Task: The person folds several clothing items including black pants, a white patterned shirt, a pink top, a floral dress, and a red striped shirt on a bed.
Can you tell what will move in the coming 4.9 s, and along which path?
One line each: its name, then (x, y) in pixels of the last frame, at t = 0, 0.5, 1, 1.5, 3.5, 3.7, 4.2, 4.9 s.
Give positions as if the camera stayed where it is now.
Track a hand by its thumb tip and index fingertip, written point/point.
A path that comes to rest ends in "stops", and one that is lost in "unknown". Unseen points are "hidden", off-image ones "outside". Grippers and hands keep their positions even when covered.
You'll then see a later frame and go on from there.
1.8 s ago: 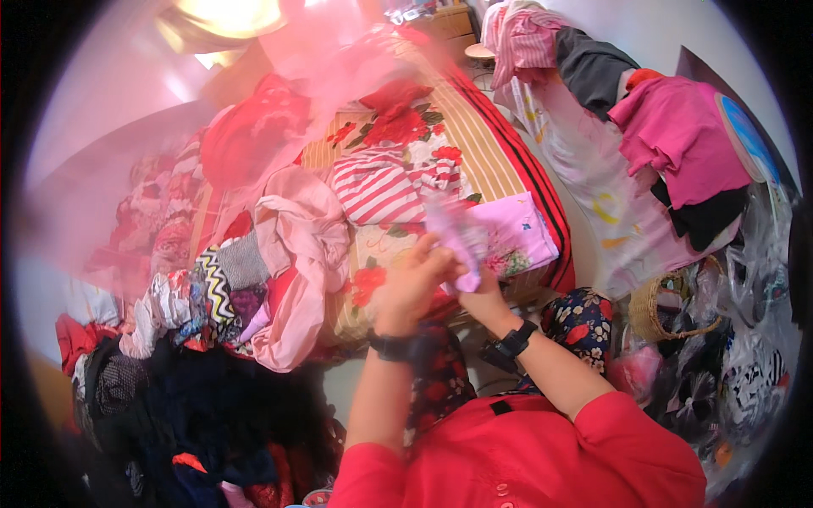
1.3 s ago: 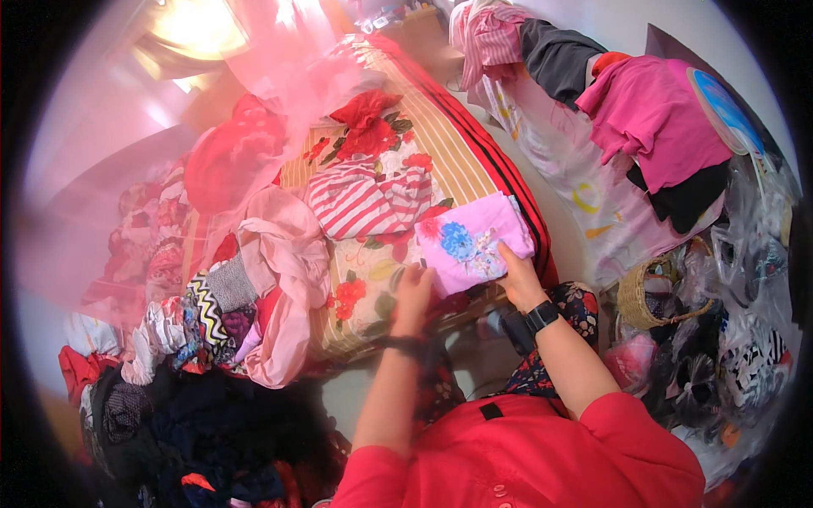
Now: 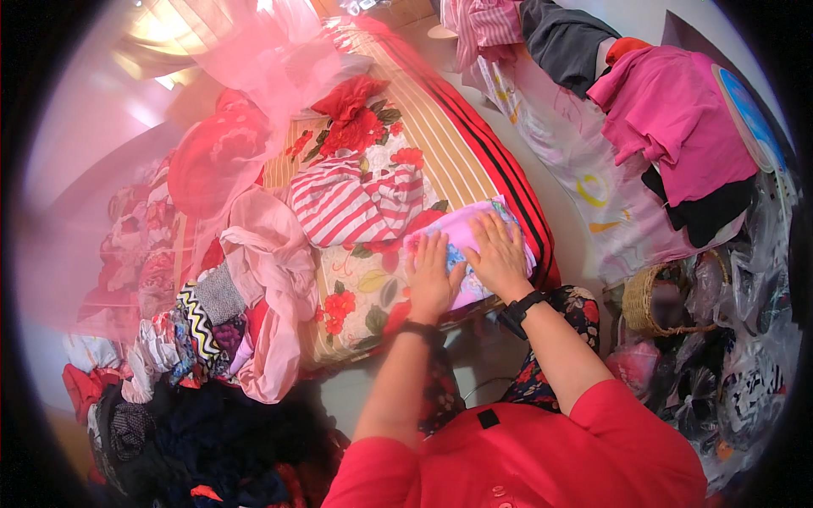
lilac floral garment: (467, 251) (463, 252) (465, 252) (459, 263) (196, 304) stops
red and white striped shirt: (356, 203) (356, 203) (356, 203) (356, 203) (356, 203) (356, 203) (357, 196) (359, 280)
left hand: (463, 261)/(443, 232) (436, 254)/(411, 239) (449, 267)/(440, 257) (434, 277)/(429, 264) (292, 329)/(291, 320) (333, 309)/(334, 300) (391, 222)/(376, 217) (329, 347)/(336, 327)
right hand: (470, 245)/(475, 217) (469, 241)/(486, 209) (482, 250)/(495, 215) (512, 281)/(522, 255) (466, 261)/(461, 239) (477, 237)/(486, 216) (481, 242)/(488, 221) (471, 241)/(479, 219)

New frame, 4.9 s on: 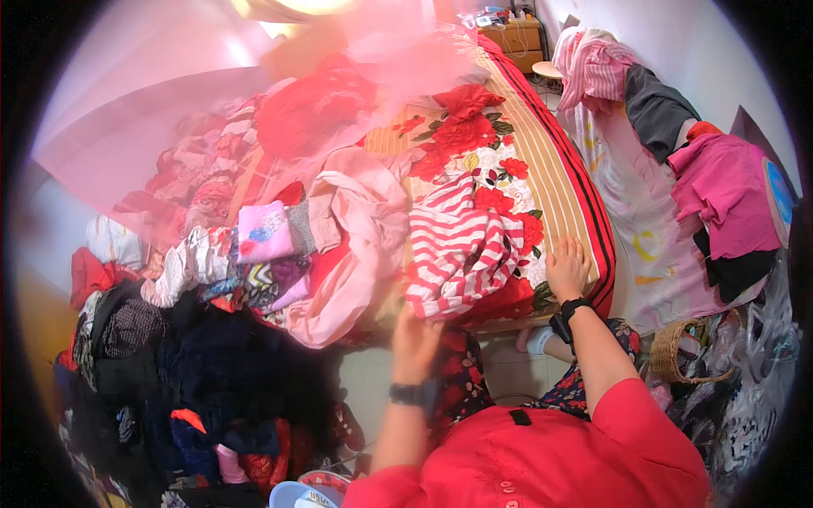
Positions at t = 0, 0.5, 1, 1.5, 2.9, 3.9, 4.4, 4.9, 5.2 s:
red and white striped shirt: (460, 250) (443, 278) (453, 302) (431, 303) (455, 224) (501, 222) (459, 241) (478, 240) (468, 239)
left hand: (410, 304)/(420, 288) (382, 323)/(387, 308) (485, 365)/(466, 323) (454, 367)/(459, 349) (247, 240)/(239, 219) (352, 68)/(335, 49) (367, 318)/(369, 318) (420, 322)/(413, 307) (389, 324)/(386, 313)
right hand: (549, 253)/(560, 236) (506, 292)/(500, 287) (489, 307)/(475, 293) (466, 373)/(440, 344) (678, 114)/(664, 77) (590, 62)/(591, 56) (571, 278)/(571, 280) (536, 310)/(545, 308) (580, 285)/(579, 276)

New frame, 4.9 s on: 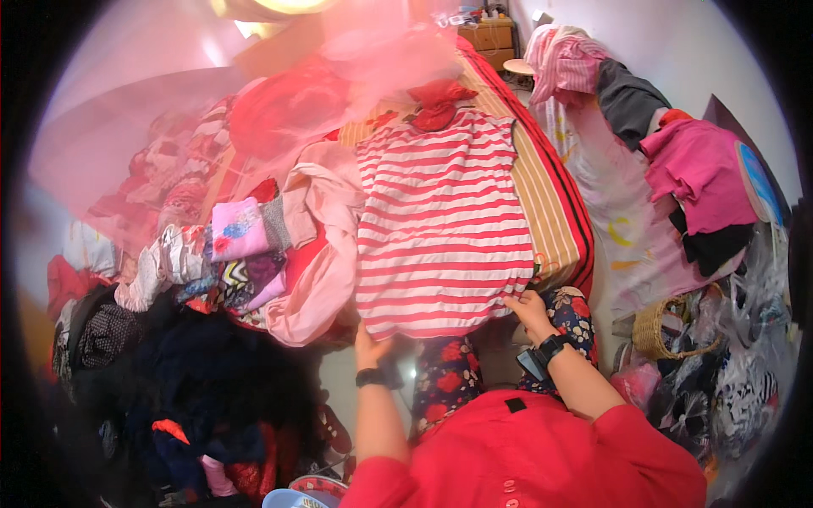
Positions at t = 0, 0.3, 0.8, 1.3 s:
red and white striped shirt: (442, 229) (433, 226) (479, 261) (470, 267)
left hand: (390, 318)/(381, 304) (358, 322)/(354, 311) (400, 378)/(385, 361) (362, 389)/(357, 376)
right hand: (508, 294)/(517, 292) (551, 264)/(549, 255) (620, 300)/(620, 304) (536, 361)/(534, 354)

